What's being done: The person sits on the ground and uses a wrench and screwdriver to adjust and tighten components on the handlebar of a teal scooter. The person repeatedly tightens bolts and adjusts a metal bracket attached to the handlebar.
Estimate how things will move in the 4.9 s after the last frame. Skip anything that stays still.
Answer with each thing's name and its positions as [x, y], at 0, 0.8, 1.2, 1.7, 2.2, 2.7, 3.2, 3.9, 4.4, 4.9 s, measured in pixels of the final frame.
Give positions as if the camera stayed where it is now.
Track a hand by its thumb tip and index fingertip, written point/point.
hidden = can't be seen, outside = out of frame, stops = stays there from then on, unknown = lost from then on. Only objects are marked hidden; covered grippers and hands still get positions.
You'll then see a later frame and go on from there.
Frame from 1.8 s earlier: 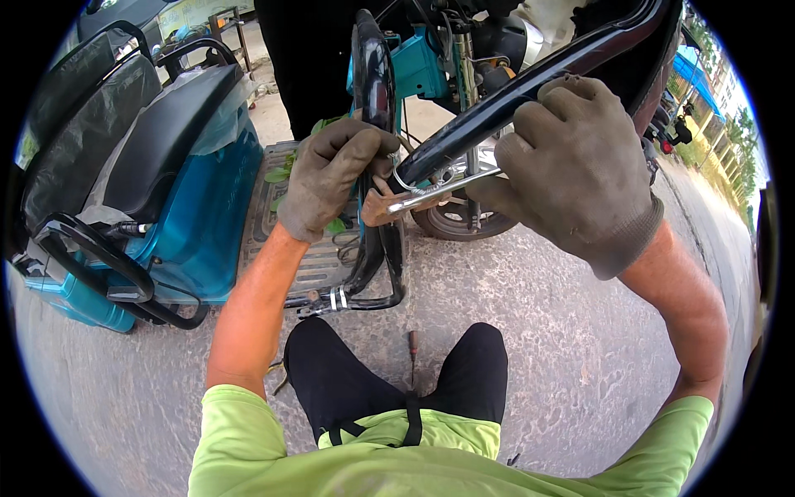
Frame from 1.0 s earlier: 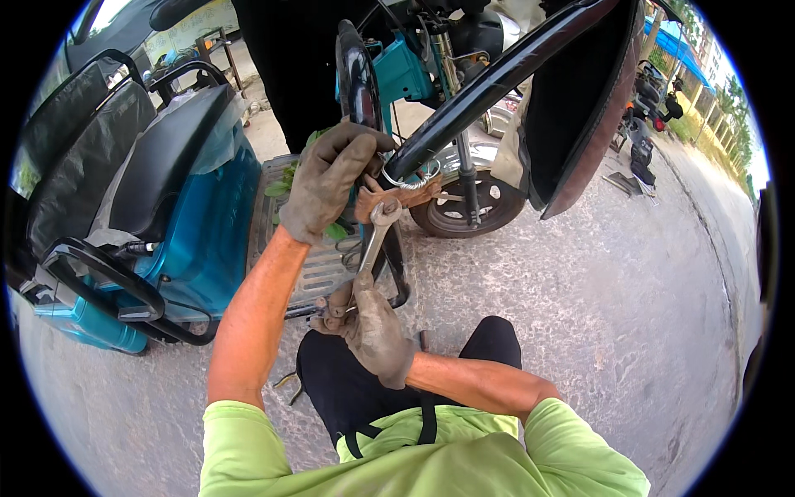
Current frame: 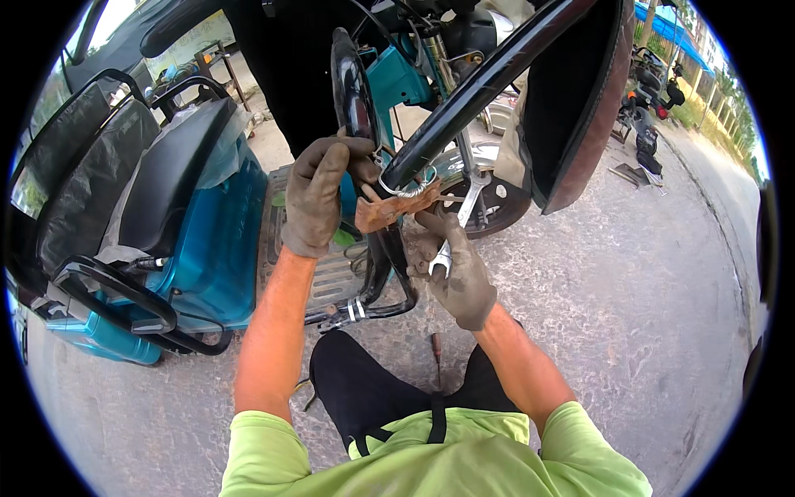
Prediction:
silver open-end wrench: [461, 221] [466, 180] [492, 266] [555, 340] [544, 399] stops
twisted silver wire: [407, 193] [407, 193] [407, 193] [407, 193] [407, 193] [407, 193] [407, 193] [423, 187] [438, 184] [426, 189]
left hand: [339, 148]/[366, 146] [350, 147]/[363, 142] [353, 148]/[362, 143] [442, 158]/[409, 135] [348, 151]/[356, 123] [337, 138]/[354, 112] [342, 101]/[380, 103] [379, 103]/[395, 105] [393, 103]/[399, 104] [388, 104]/[400, 105]
right hand: [448, 218]/[417, 216] [441, 187]/[410, 211] [471, 277]/[449, 288] [541, 351]/[540, 360] [534, 411]/[529, 417] [546, 370]/[544, 374] [492, 254]/[480, 258] [438, 148]/[407, 161] [446, 176]/[438, 169] [420, 177]/[421, 188]

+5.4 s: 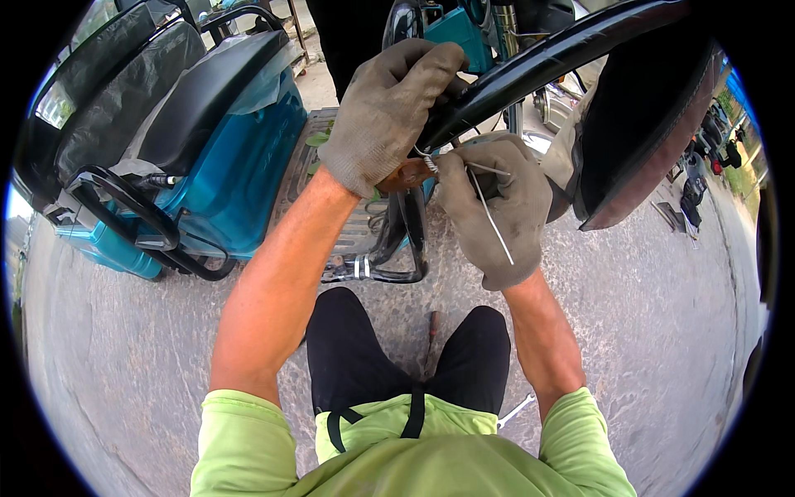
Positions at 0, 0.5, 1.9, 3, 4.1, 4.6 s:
screwdriver with red-brown handle: [432, 333] [432, 333] [432, 333] [420, 312] [559, 153] [358, 301]
twisted silver wire: [447, 166] [468, 166] [462, 178] [446, 178] stops
left hand: [454, 62]/[458, 67] [461, 69]/[459, 78] [488, 110]/[483, 93] [474, 98]/[456, 87] [480, 92]/[468, 101] [474, 154]/[488, 69]
right hand: [442, 164]/[454, 161] [489, 170]/[450, 183] [463, 242]/[451, 269] [421, 302]/[420, 304] [583, 133]/[554, 126] [376, 269]/[383, 214]

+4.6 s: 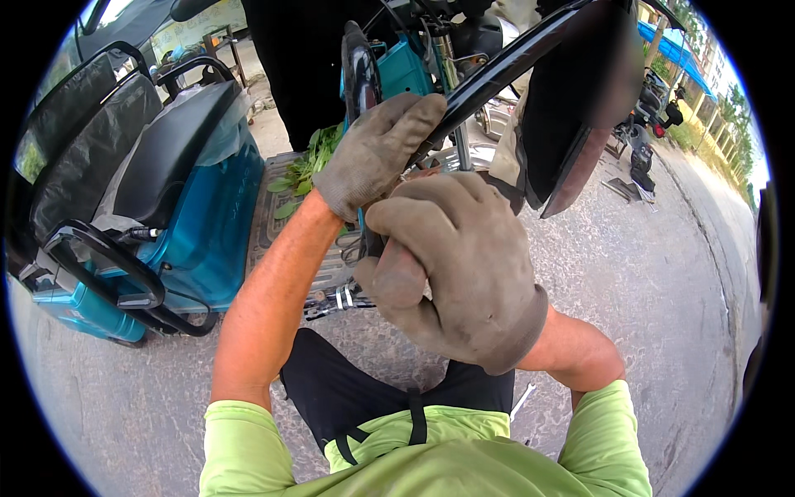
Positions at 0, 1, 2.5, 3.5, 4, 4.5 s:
screwdriver with red-brown handle: [397, 267] [396, 267] [382, 259] [489, 122] [363, 295] [360, 292]
left hand: [435, 169]/[437, 96] [447, 131]/[435, 130] [399, 111]/[428, 117] [414, 131]/[426, 113] [411, 124]/[436, 115] [422, 112]/[433, 116]
right hand: [382, 269]/[386, 218] [380, 287]/[376, 277] [354, 304]/[358, 277] [513, 108]/[497, 103] [349, 330]/[322, 294] [348, 294]/[373, 285]

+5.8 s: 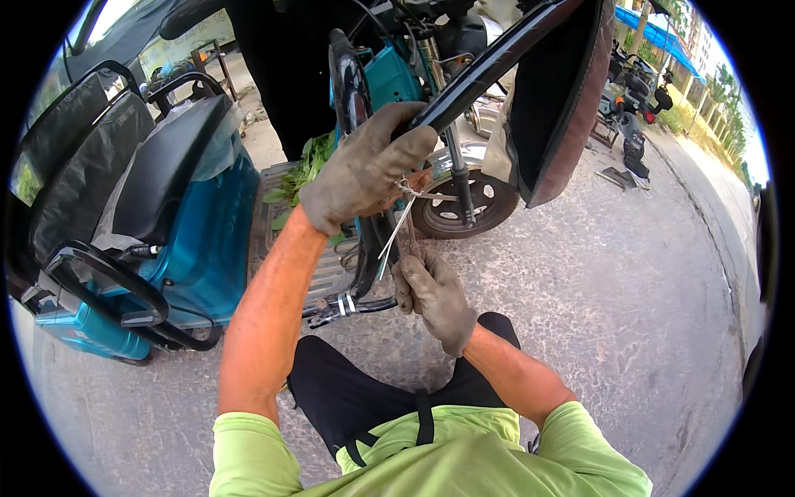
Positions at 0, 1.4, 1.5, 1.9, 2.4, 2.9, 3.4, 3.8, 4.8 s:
screwdriver with red-brown handle: [414, 252] [490, 140] [488, 139] [531, 185] [498, 179] [470, 120] [372, 104] [317, 192] [394, 277]
left hand: [421, 170]/[447, 118] [414, 126]/[431, 116] [410, 121]/[433, 122] [428, 145]/[424, 115] [422, 184]/[427, 108] [427, 189]/[430, 105] [319, 104]/[395, 91] [209, 179]/[351, 112] [390, 298]/[392, 277]
right hand: [401, 256]/[401, 272] [492, 151]/[504, 115] [493, 150]/[503, 113] [527, 199]/[541, 188] [487, 198]/[504, 187] [483, 80]/[475, 81] [345, 122]/[366, 98] [336, 232]/[324, 135] [400, 217]/[389, 244]

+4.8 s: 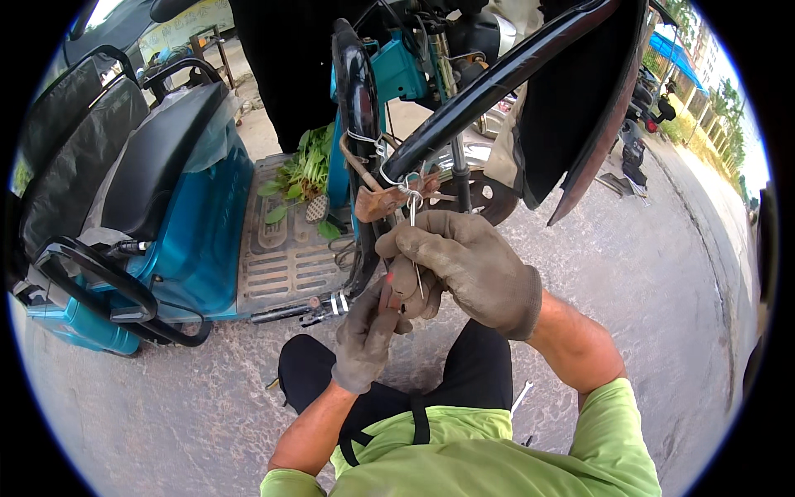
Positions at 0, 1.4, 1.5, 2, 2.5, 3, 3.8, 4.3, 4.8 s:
screwdriver with red-brown handle: [393, 283] [481, 177] [475, 180] [499, 129] [481, 159] [501, 125] [357, 112] [348, 136] [341, 131]
left hand: [389, 306]/[390, 283] [407, 237]/[436, 234] [374, 251]/[415, 254] [469, 224]/[479, 248] [466, 253]/[470, 240] [481, 236]/[487, 216] [497, 218]/[485, 184] [424, 285]/[411, 255] [340, 80]/[332, 59]
right hand: [406, 227]/[391, 253] [472, 168]/[431, 188] [483, 164]/[440, 182] [473, 128]/[447, 147] [482, 132]/[455, 157] [481, 116]/[456, 149] [380, 165]/[383, 147] [376, 188]/[392, 166] [411, 202]/[422, 178]

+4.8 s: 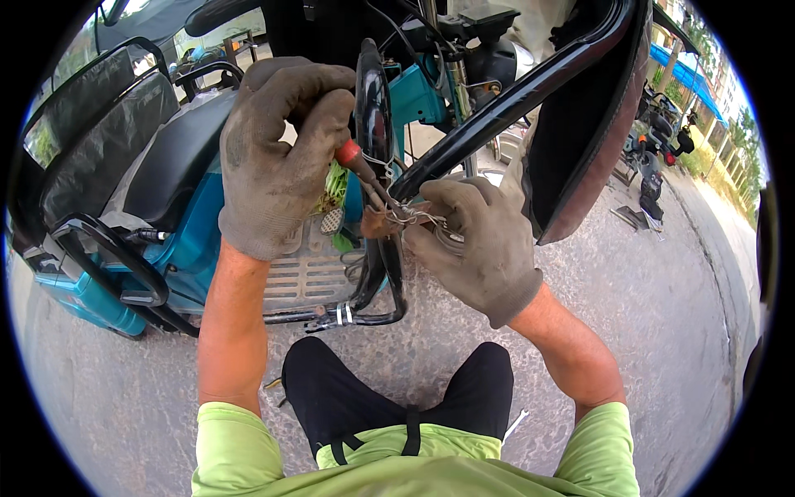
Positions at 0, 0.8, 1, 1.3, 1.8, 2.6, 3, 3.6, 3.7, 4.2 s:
screwdriver with red-brown handle: [349, 154] [397, 301] [442, 250] [488, 195] [487, 168] [493, 158] [428, 199] [311, 278] [344, 300] [433, 289]
twisted silver wire: [407, 216] [413, 219] [416, 218] [417, 211] [421, 207] [404, 205] [402, 209] [398, 215] [400, 218] [406, 218]
left hand: [350, 108]/[346, 87] [401, 330]/[387, 297] [466, 292]/[450, 267] [525, 206]/[513, 185] [498, 161]/[515, 140] [406, 290]/[411, 260] [570, 170]/[601, 113] [288, 302]/[268, 290] [335, 334]/[316, 322] [440, 312]/[432, 298]
right hand: [412, 224]/[426, 202] [423, 238]/[428, 251] [423, 236]/[430, 251] [421, 237]/[425, 251] [451, 204]/[444, 206] [416, 216]/[442, 184] [409, 225]/[428, 189] [418, 225]/[424, 220] [418, 225]/[425, 223] [425, 231]/[432, 229]

